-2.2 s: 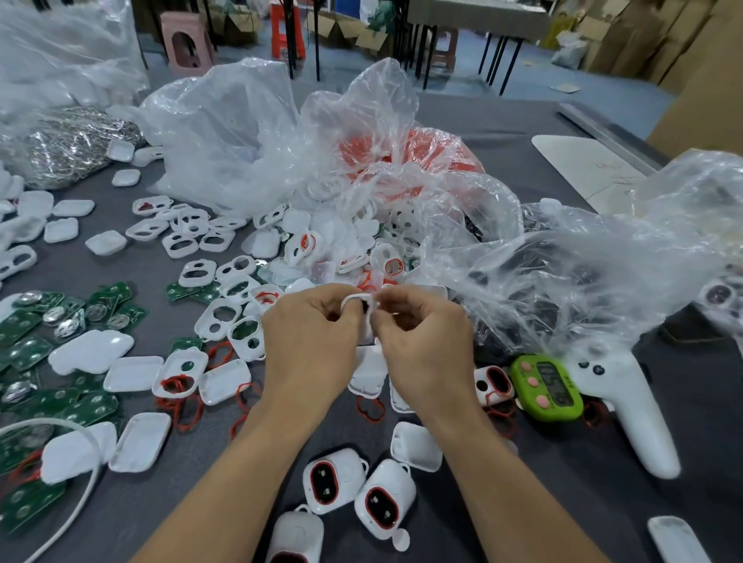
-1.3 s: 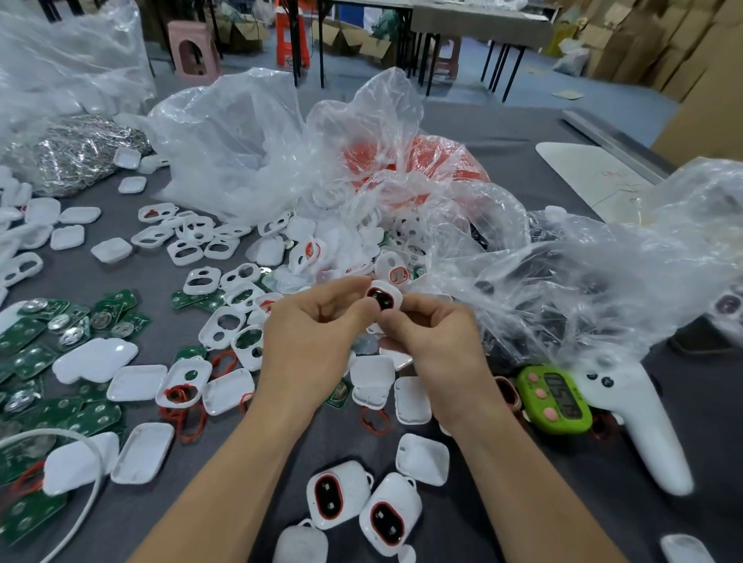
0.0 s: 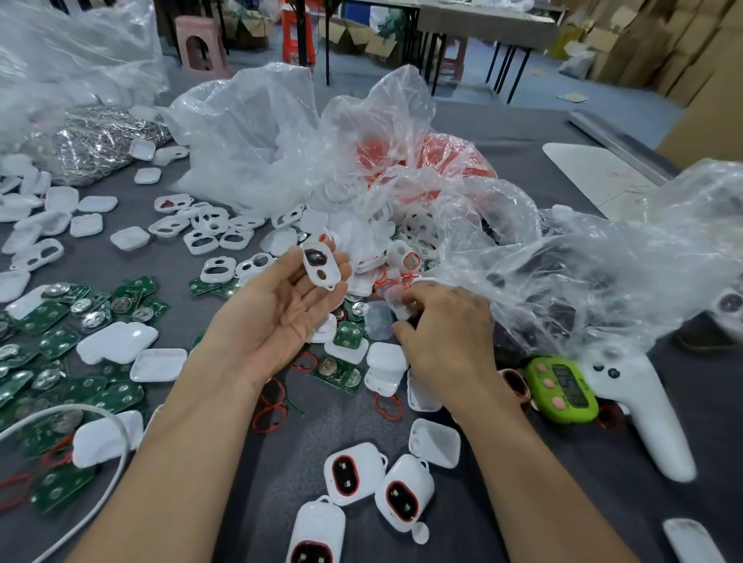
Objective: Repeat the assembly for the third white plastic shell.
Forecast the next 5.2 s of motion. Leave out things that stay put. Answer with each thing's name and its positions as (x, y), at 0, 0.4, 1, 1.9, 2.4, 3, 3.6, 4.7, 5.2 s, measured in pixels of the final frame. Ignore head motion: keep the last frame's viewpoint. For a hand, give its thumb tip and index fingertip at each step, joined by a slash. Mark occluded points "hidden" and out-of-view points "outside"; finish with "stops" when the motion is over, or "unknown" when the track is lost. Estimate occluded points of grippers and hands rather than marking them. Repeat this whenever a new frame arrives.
white plastic front shell with dark window: (320, 265) (325, 268) (324, 268) (277, 251) (329, 275) (331, 278) (333, 280) (345, 286) (345, 283)
clear plastic bag of dark parts: (575, 284) (575, 284) (571, 277) (575, 260) (591, 274) (604, 266) (605, 259) (580, 248) (580, 248)
left hand: (304, 250)/(334, 248) (309, 250)/(339, 251) (311, 250)/(341, 252) (259, 235)/(294, 231) (313, 259)/(342, 256) (316, 260)/(346, 257) (318, 260)/(348, 258) (332, 265)/(361, 260) (329, 264)/(358, 259)
right hand: (393, 311)/(393, 292) (408, 296)/(403, 293) (395, 323)/(389, 302) (439, 281)/(426, 269) (535, 275)/(516, 284) (452, 266)/(451, 265) (454, 269)/(442, 265) (455, 285)/(439, 283) (397, 276)/(405, 274)

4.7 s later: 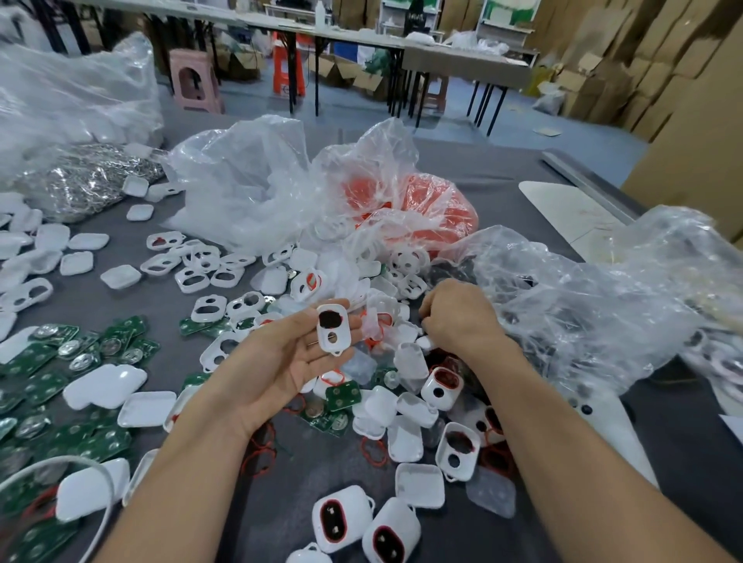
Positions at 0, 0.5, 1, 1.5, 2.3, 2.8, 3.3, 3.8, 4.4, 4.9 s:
white plastic front shell with dark window: (333, 329) (333, 325) (354, 336) (364, 340) (343, 318) (337, 320) (359, 333) (363, 340) (372, 350) (364, 336)
left hand: (321, 309)/(349, 303) (319, 307)/(346, 301) (348, 324)/(366, 312) (358, 329)/(375, 315) (326, 307)/(352, 303) (324, 307)/(355, 308) (345, 313)/(375, 311) (355, 323)/(380, 313) (368, 329)/(392, 322) (359, 316)/(382, 313)
right hand: (438, 321)/(423, 319) (383, 319)/(390, 319) (357, 342)/(356, 336) (368, 340)/(370, 335) (352, 350)/(347, 323) (364, 377)/(339, 319) (375, 334)/(376, 306) (363, 344)/(370, 335) (362, 359)/(386, 352) (361, 334)/(374, 344)

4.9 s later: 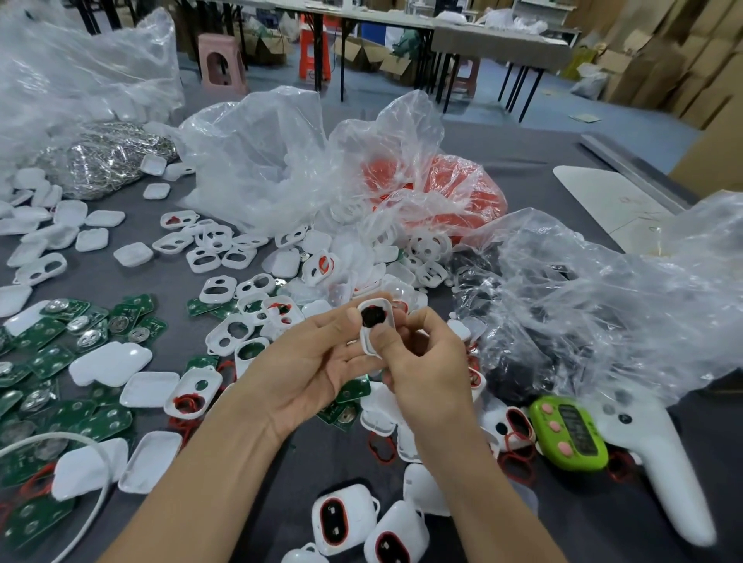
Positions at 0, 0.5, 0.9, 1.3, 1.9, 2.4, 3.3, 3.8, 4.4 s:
white plastic front shell with dark window: (376, 325) (384, 321) (378, 313) (378, 317) (385, 323) (383, 326) (371, 315) (317, 288) (348, 308)
small white button: hidden hidden (382, 326) (382, 329) (390, 334) (385, 332) (375, 328) (322, 300) (352, 321)
left hand: (370, 303)/(397, 301) (381, 312)/(402, 294) (370, 298)/(394, 287) (375, 303)/(396, 288) (383, 311)/(402, 294) (384, 316)/(403, 298) (364, 301)/(389, 288) (301, 277)/(332, 258) (335, 291)/(364, 276)
right hand: (373, 324)/(387, 335) (383, 318)/(390, 328) (409, 302)/(388, 314) (389, 333)/(387, 321) (391, 324)/(392, 324) (380, 330)/(385, 341) (430, 302)/(419, 307) (395, 319)/(394, 314) (434, 303)/(441, 297)

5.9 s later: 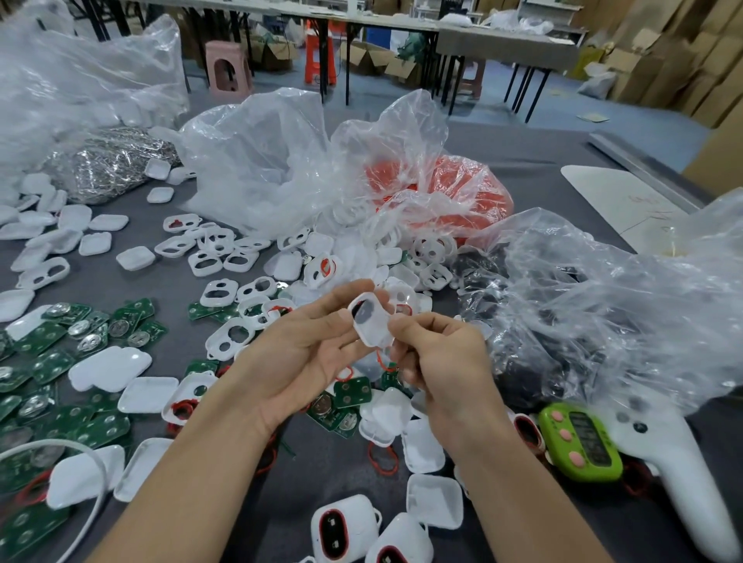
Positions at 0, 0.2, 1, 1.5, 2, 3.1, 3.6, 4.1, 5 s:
white plastic front shell with dark window: (370, 319) (371, 318) (371, 313) (366, 330) (365, 312) (349, 310) (376, 341) stops
translucent silicone insert: (373, 320) (373, 319) (371, 313) (366, 330) (365, 312) (349, 310) (373, 352) hidden hidden
green circuit board: (352, 391) (352, 391) (352, 391) (352, 391) (352, 391) (405, 320) (382, 329) (378, 346) (376, 343)
left hand: (360, 313)/(379, 290) (359, 318)/(375, 289) (359, 304)/(379, 281) (373, 317)/(383, 297) (356, 306)/(378, 282) (338, 295)/(363, 278) (374, 325)/(394, 310) (370, 332)/(397, 320) (376, 346)/(398, 316)
right hand: (389, 320)/(393, 338) (390, 319)/(390, 332) (375, 309)/(398, 322) (375, 328)/(379, 343) (389, 309)/(384, 337) (407, 314)/(404, 311) (393, 313)/(394, 307) (383, 327)/(385, 329) (380, 320)/(391, 305)

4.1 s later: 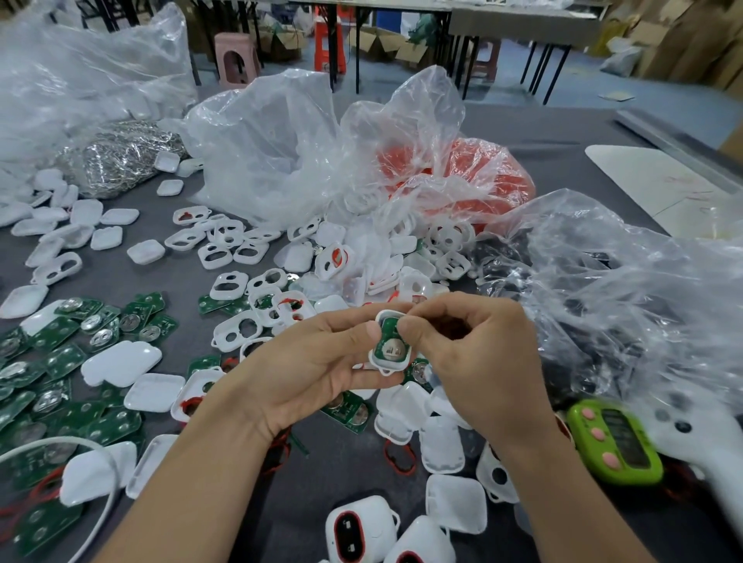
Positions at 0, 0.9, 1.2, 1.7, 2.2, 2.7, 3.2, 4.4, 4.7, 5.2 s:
white plastic front shell with dark window: (391, 341) (390, 339) (375, 329) (340, 310) (350, 314) (353, 318) (364, 326) (370, 323) (370, 316) (378, 317)
green circuit board: (392, 340) (390, 337) (376, 327) (341, 308) (351, 312) (354, 316) (365, 324) (370, 321) (366, 309) hidden
white plastic back cover: (449, 406) (449, 406) (449, 406) (449, 406) (449, 406) (435, 341) (443, 317) (404, 318) (388, 318) (380, 313)
white plastic back cover: (409, 405) (409, 405) (409, 405) (409, 405) (409, 405) (361, 485) (314, 526) stops
left hand: (384, 326)/(412, 312) (390, 340)/(413, 309) (380, 336)/(396, 306) (340, 314)/(357, 287) (350, 319)/(367, 293) (354, 322)/(371, 295) (364, 328)/(385, 307) (373, 332)/(391, 302) (378, 332)/(392, 294) (382, 324)/(395, 291)
right hand: (397, 320)/(400, 322) (394, 313)/(405, 297) (461, 291)/(448, 288) (444, 353)/(435, 347) (480, 313)/(475, 290) (447, 327)/(440, 316) (461, 313)/(455, 300) (398, 343)/(421, 325) (377, 337)/(401, 322) (367, 332)/(387, 316)

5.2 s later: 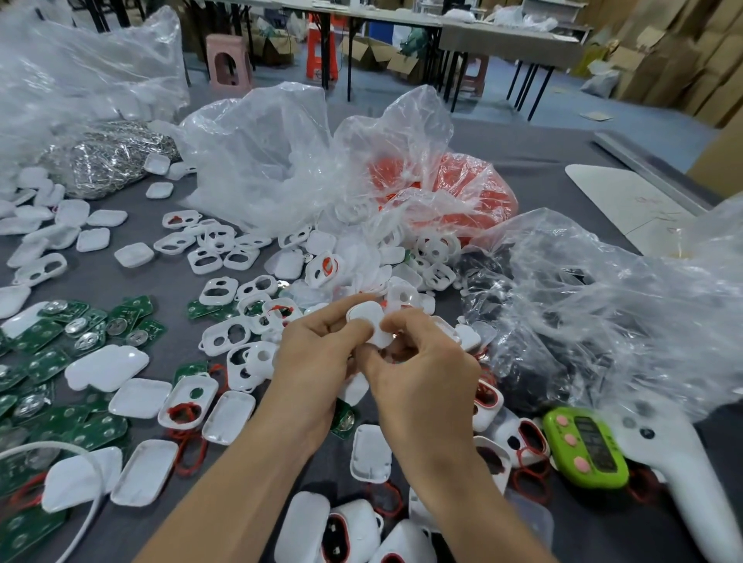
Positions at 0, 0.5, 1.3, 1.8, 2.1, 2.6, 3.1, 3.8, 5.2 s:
white plastic front shell with dark window: (367, 325) (358, 324) (375, 331) (376, 327) (392, 317) (399, 331) (401, 329) (397, 329) (392, 326)
white plastic back cover: (369, 322) (358, 322) (374, 329) (376, 325) (392, 315) (399, 329) (401, 327) (398, 327) (392, 325)
left hand: (371, 331)/(384, 300) (356, 327)/(373, 299) (376, 324)/(392, 307) (375, 316)/(390, 295) (389, 326)/(401, 299) (402, 347)/(413, 305) (413, 350)/(427, 307) (408, 341)/(417, 310) (379, 329)/(399, 328)
right hand: (356, 339)/(376, 325) (364, 334)/(366, 311) (391, 326)/(383, 320) (373, 335)/(381, 327) (389, 330)/(389, 318) (395, 340)/(402, 322) (402, 332)/(404, 323) (399, 332)/(393, 329) (389, 352)/(396, 300)

